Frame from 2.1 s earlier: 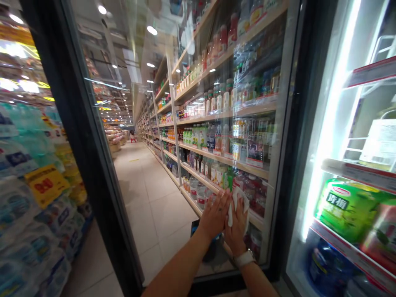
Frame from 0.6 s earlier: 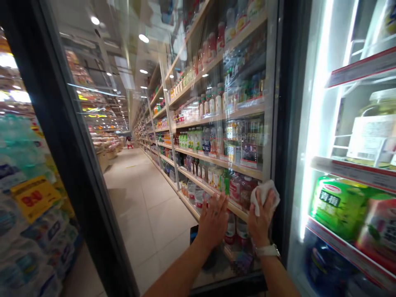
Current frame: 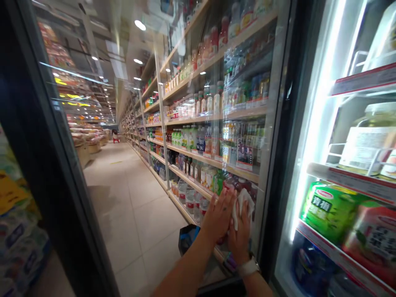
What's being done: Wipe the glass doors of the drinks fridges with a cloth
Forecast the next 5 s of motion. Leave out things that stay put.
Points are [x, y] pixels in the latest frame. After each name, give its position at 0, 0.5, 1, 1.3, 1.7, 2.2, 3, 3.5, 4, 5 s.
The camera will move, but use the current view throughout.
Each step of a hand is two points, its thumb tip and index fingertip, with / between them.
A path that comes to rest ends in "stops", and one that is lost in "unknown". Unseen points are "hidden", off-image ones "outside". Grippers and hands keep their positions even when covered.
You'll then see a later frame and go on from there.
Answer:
white cloth: [243, 205] [243, 199] [254, 200] [249, 197] [256, 198] [265, 197] [242, 208] [257, 202] [256, 203] [256, 200]
right hand: [233, 220]/[238, 203] [233, 214]/[237, 198] [242, 214]/[250, 193] [240, 210]/[244, 193] [245, 210]/[255, 196] [253, 208]/[261, 194] [238, 221]/[240, 206] [249, 215]/[255, 200] stops

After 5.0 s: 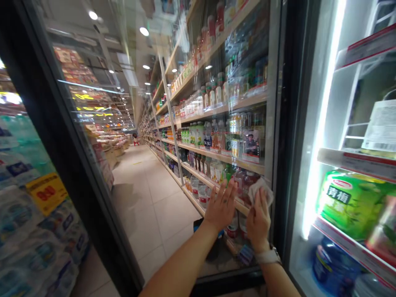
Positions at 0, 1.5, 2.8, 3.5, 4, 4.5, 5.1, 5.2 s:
white cloth: [260, 192] [271, 193] [267, 202] [267, 197] [239, 206] [243, 206] [267, 196] [266, 196]
left hand: [233, 202]/[235, 186] [230, 214]/[232, 198] [229, 213]/[231, 197] [228, 207]/[230, 193] [226, 208]/[230, 194] [227, 212]/[231, 197] [224, 201]/[229, 186] [224, 194]/[223, 176]
right hand: [254, 208]/[258, 192] [259, 205]/[266, 189] [259, 213]/[265, 198] [258, 210]/[264, 194] [236, 221]/[232, 205] [239, 221]/[241, 205] [260, 208]/[267, 193] [258, 209]/[265, 194]

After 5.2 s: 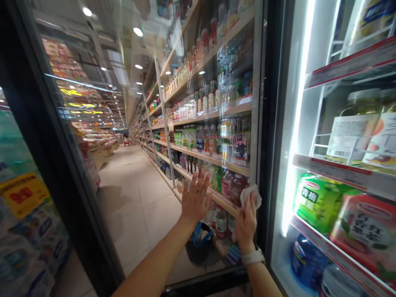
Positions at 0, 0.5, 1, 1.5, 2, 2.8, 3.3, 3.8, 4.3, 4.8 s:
white cloth: [250, 197] [220, 209] [241, 174] [231, 183] [220, 191] [228, 207] [238, 210] [254, 206] [237, 209] [221, 216]
left hand: [211, 195]/[211, 179] [210, 193]/[209, 177] [210, 193]/[209, 177] [210, 193]/[210, 178] [208, 193]/[209, 178] [209, 193]/[209, 178] [211, 213]/[211, 199] stops
right hand: [242, 210]/[249, 195] [215, 220]/[213, 206] [228, 182]/[236, 167] [230, 193]/[224, 179] [219, 202]/[213, 188] [227, 218]/[221, 205] [228, 222]/[231, 208] [244, 215]/[250, 201] [234, 220]/[230, 206] [217, 223]/[213, 209]

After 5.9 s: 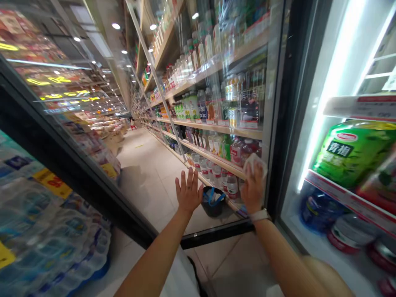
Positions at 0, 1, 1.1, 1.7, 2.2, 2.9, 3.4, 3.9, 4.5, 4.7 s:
white cloth: [255, 167] [256, 169] [243, 171] [264, 165] [204, 180] [252, 170] [222, 178] [241, 171] [268, 164] [264, 166]
right hand: [246, 180]/[246, 167] [243, 177]/[254, 163] [232, 180]/[239, 167] [254, 177]/[257, 164] [207, 191]/[198, 183] [244, 180]/[248, 166] [223, 189]/[214, 180] [235, 183]/[234, 169] [261, 178]/[261, 163] [258, 178]/[260, 163]

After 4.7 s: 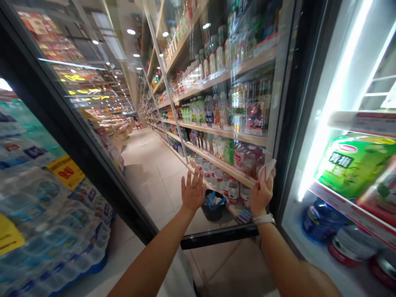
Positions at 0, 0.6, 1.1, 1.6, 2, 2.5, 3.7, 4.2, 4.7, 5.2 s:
white cloth: [267, 172] [220, 179] [252, 171] [225, 177] [265, 175] [207, 182] [204, 173] [141, 170] [133, 158] [137, 159]
left hand: [203, 184]/[202, 173] [202, 184]/[201, 172] [203, 184]/[202, 172] [202, 184]/[201, 172] [203, 184]/[202, 173] [203, 185]/[201, 173] [199, 192]/[194, 175] [158, 186]/[143, 170] [155, 168]/[136, 155] [154, 167]/[140, 153]
right hand: [260, 182]/[262, 168] [224, 190]/[213, 181] [247, 184]/[247, 169] [228, 189]/[219, 177] [256, 185]/[261, 170] [213, 194]/[202, 184] [203, 190]/[205, 177] [157, 189]/[143, 168] [172, 158]/[160, 142] [171, 160]/[162, 142]

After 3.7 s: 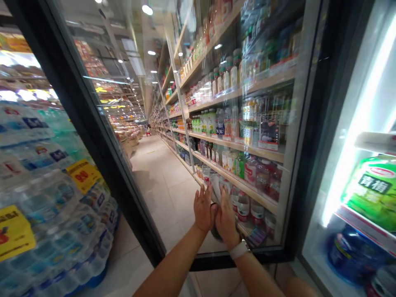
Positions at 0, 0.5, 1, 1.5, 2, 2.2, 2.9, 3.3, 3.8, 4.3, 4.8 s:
white cloth: [219, 187] [159, 180] [152, 168] [155, 169] [169, 187] [142, 181] [167, 186] [154, 187] [150, 184] [175, 182] [194, 179]
left hand: [214, 207]/[209, 189] [174, 199]/[162, 181] [171, 179]/[155, 166] [170, 178]/[159, 164] [179, 198]/[173, 186] [158, 180]/[142, 171] [180, 194]/[173, 183] [168, 189]/[154, 180] [161, 185]/[149, 175] [180, 188]/[177, 177] [196, 187]/[195, 176]
right hand: [218, 205]/[221, 191] [172, 202]/[162, 179] [188, 170]/[179, 154] [187, 172]/[180, 154] [188, 168]/[181, 152] [188, 167]/[181, 151] [199, 186]/[195, 173] [200, 186]/[196, 173] [199, 183]/[195, 170] [199, 181]/[196, 168] [201, 178]/[196, 165]

